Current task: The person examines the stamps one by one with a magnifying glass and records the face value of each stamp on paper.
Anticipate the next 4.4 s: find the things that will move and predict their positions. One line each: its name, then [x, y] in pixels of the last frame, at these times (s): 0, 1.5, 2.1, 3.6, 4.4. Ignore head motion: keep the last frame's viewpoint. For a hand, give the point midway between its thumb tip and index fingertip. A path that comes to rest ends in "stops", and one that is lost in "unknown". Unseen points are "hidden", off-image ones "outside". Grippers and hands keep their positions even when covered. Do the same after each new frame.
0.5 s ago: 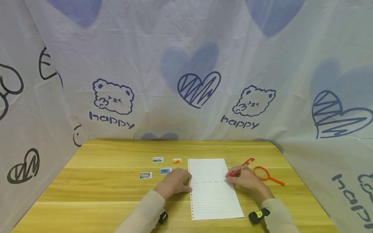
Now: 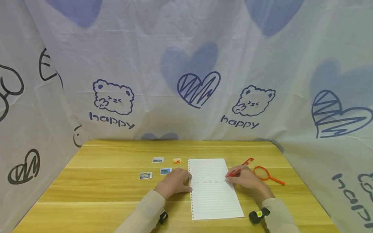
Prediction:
red pen: [240, 168] [240, 168] [241, 169] [248, 189] [247, 191]
right hand: [223, 175] [223, 176] [228, 172] [238, 171] [240, 174]

